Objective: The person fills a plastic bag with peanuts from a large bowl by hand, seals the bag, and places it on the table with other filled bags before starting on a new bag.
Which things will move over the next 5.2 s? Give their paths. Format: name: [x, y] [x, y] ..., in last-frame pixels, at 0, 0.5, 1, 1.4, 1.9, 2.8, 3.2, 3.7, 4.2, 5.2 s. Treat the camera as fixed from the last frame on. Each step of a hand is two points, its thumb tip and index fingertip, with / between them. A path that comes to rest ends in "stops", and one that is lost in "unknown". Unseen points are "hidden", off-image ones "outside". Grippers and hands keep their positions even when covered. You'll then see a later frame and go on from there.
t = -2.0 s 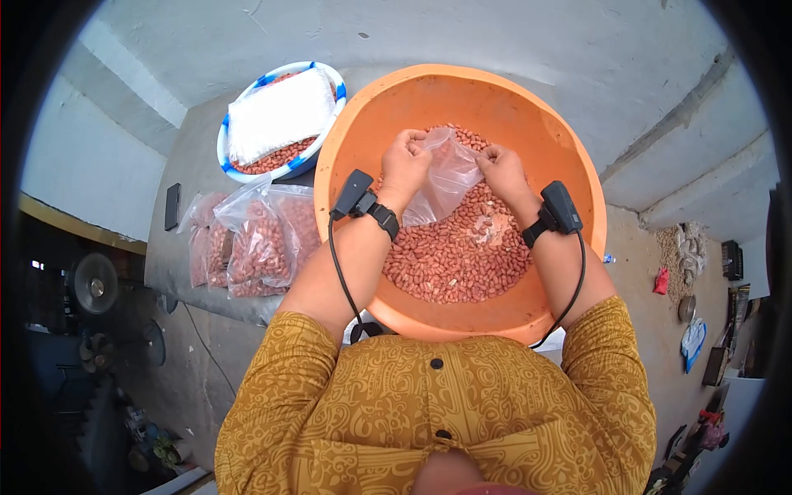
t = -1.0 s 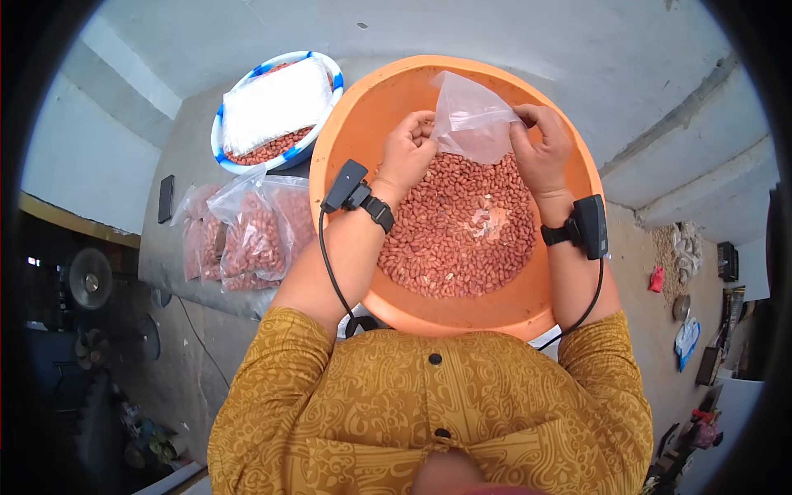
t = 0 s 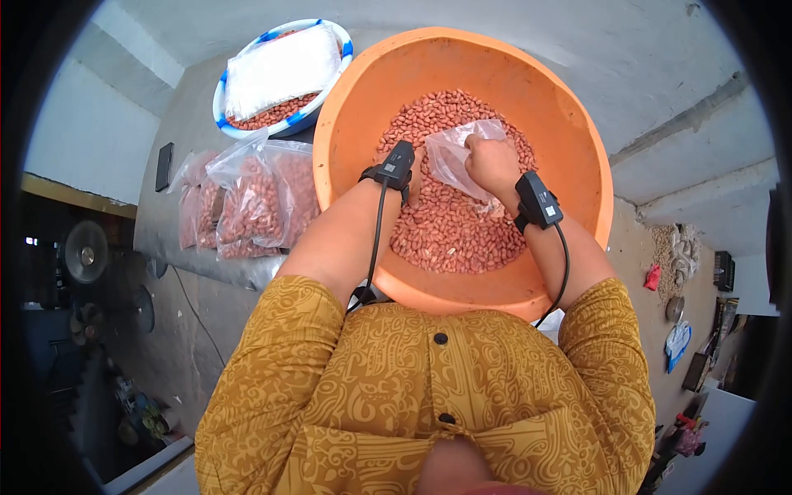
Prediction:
clear plastic zip bag: [458, 158] [463, 159] [465, 164] [467, 164] [469, 160] [469, 161] [470, 162] [472, 164] stops
left hand: [416, 200]/[417, 158] [427, 207]/[437, 197] [447, 142]/[453, 148] [433, 218]/[432, 178] [438, 202]/[443, 196] [442, 235]/[442, 195] [451, 200]/[453, 190] [436, 150]/[432, 148] [431, 247]/[442, 230] [417, 164]/[413, 160]

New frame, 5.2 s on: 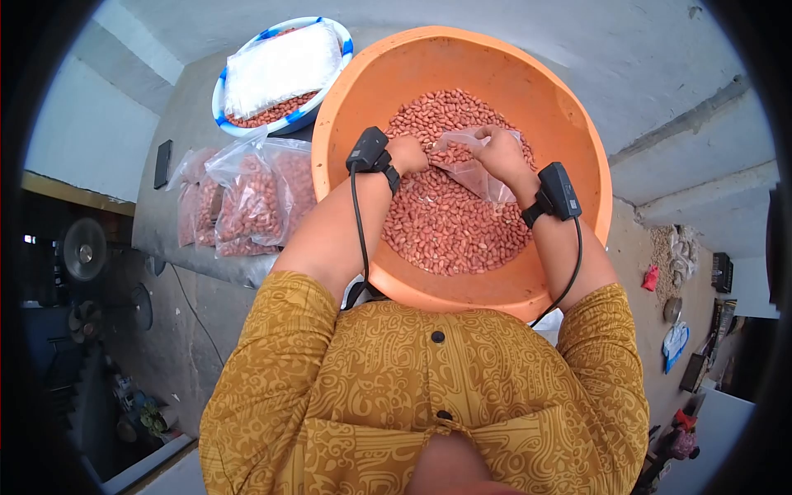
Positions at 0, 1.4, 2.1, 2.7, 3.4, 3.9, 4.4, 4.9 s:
left hand: [417, 163]/[412, 159] [459, 132]/[467, 130] [451, 276]/[466, 258] [457, 151]/[457, 147] [449, 123]/[453, 125] [427, 225]/[433, 208] [449, 182]/[448, 178] [456, 123]/[467, 116]
right hand: [474, 149]/[480, 138] [463, 149]/[470, 133] [476, 145]/[485, 128] [472, 153]/[479, 133] [471, 142]/[480, 126] [466, 138]/[484, 127] [464, 141]/[483, 129] [464, 152]/[466, 129]

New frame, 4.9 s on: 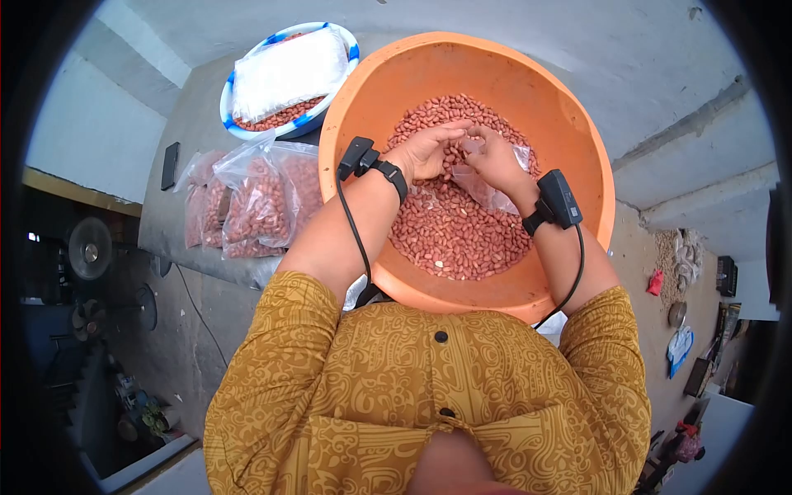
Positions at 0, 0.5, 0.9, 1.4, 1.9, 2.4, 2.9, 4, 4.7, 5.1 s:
left hand: [461, 128]/[472, 121] [453, 238]/[466, 209] [452, 250]/[456, 241] [462, 149]/[468, 145] [450, 132]/[453, 134] [425, 217]/[437, 198] [448, 174]/[448, 166] [455, 218]/[456, 195] [465, 181]/[464, 177] [462, 141]/[466, 145]
right hand: [469, 156]/[471, 134] [487, 142]/[497, 125] [485, 142]/[498, 124] [465, 162]/[464, 141] [483, 141]/[483, 121] [492, 140]/[493, 118] [482, 148]/[483, 123] [487, 144]/[486, 117] [487, 148]/[484, 118] [468, 162]/[466, 131]

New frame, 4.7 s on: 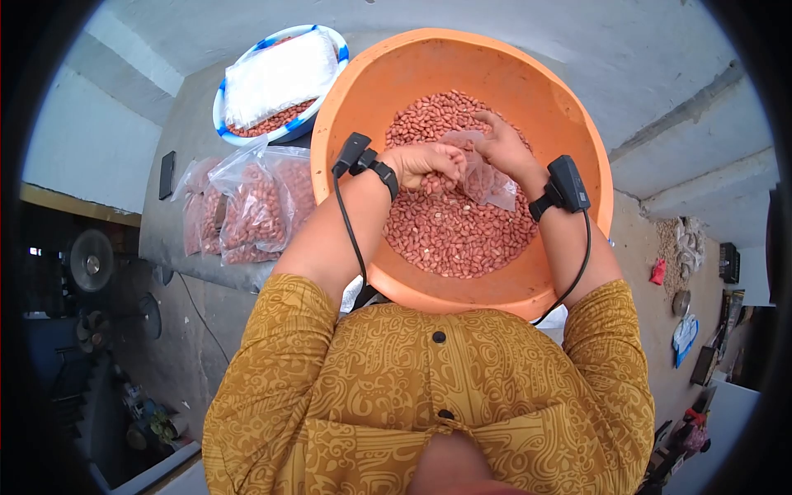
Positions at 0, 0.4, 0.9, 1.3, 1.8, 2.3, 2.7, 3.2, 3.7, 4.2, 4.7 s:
left hand: [458, 178]/[458, 174] [454, 137]/[459, 141] [422, 151]/[412, 147] [435, 241]/[437, 229] [450, 177]/[451, 170] [456, 135]/[462, 134] [440, 175]/[434, 184] [449, 265]/[457, 256] [454, 145]/[454, 147] [449, 117]/[461, 114] [443, 209]/[435, 210]
right hand: [480, 143]/[476, 113] [461, 158]/[458, 126] [478, 140]/[479, 113] [482, 139]/[482, 113] [474, 143]/[480, 117] [462, 157]/[461, 126] [480, 142]/[485, 119] [481, 142]/[481, 113] [476, 146]/[477, 120] [468, 151]/[468, 122] [485, 140]/[484, 112]

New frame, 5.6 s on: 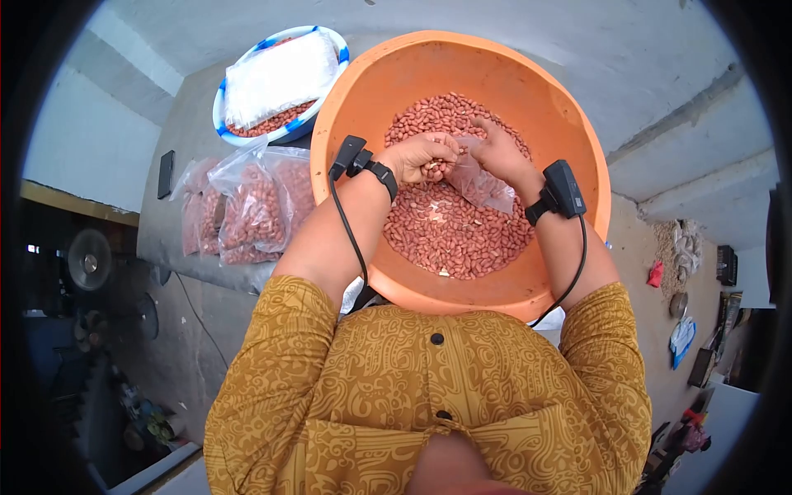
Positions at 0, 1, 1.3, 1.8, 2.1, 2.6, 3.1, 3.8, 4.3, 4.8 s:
clear plastic zip bag: [476, 178] [471, 172] [472, 171] [469, 166] [465, 134] [443, 174] [444, 174] [446, 171] [446, 163] [446, 152]
left hand: [455, 157]/[452, 153] [417, 128]/[415, 118] [428, 157]/[424, 164] [440, 142]/[440, 151] [449, 104]/[452, 109] [439, 129]/[438, 137] [440, 134]/[438, 139] [414, 168]/[411, 162] [395, 130]/[395, 133] [409, 115]/[407, 113]

